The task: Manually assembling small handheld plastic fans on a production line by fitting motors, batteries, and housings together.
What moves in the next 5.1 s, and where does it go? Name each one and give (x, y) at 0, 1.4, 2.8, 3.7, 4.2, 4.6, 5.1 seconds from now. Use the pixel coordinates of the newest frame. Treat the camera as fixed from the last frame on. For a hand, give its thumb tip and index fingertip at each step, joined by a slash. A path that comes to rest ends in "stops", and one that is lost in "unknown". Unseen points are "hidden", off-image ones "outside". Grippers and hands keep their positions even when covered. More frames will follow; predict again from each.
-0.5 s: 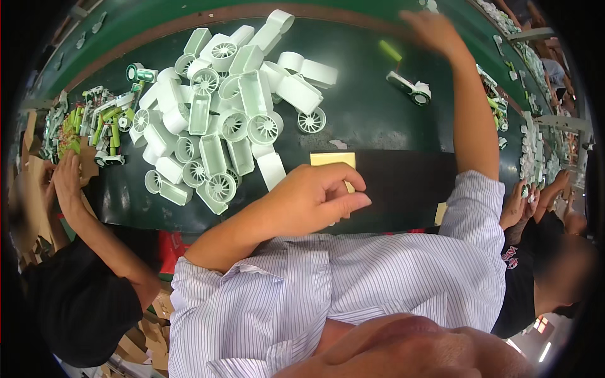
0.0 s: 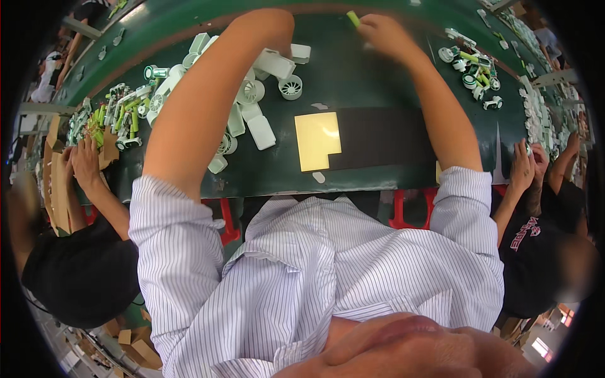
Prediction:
pale green fan housing: hidden (319, 92) (314, 93) (300, 122) (322, 127) (321, 137) (320, 135)
white fan motor assembly: hidden (347, 139) (307, 162) (280, 187) (290, 190) stops
lime green battery: (355, 20) (327, 90) hidden (297, 124) (316, 129) (318, 136) hidden
left hand: (286, 44)/(276, 33) (332, 87)/(323, 82) (325, 118)/(320, 102) (303, 148)/(310, 142) (314, 147)/(311, 138) (311, 152)/(311, 141) (312, 153)/(310, 139)
right hand: (361, 26)/(361, 27) (340, 117)/(351, 116) (318, 106)/(318, 106) (344, 167)/(336, 147) (357, 147)/(353, 133) (347, 140)/(336, 125) (330, 144)/(327, 134)

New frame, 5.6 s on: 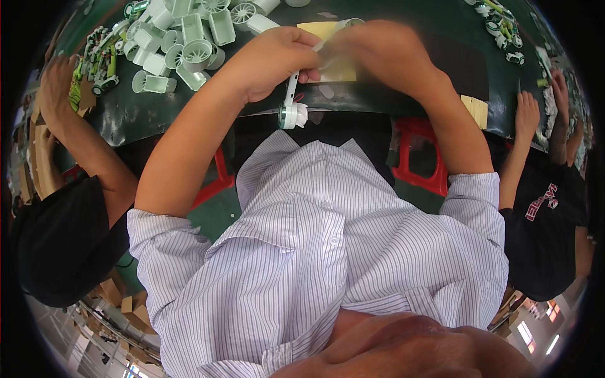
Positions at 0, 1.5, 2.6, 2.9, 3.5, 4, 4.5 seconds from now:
pale green fan housing: (335, 38) (336, 39) (337, 41) (343, 34) (320, 7) outside outside
white fan motor assembly: (291, 104) (307, 113) (326, 114) (330, 112) (341, 84) (348, 42) (374, 27)
lime green battery: hidden hidden hidden hidden (323, 10) outside outside
left hand: (322, 60)/(323, 50) (321, 61)/(324, 51) (328, 48)/(335, 44) (338, 41)/(339, 38) (321, 16)/(332, 13) outside outside
right hand: (345, 47)/(340, 40) (342, 43)/(347, 23) (388, 38)/(380, 20) (385, 46)/(380, 30) (358, 57)/(361, 28) (378, 95)/(335, 118) (381, 38)/(345, 25)

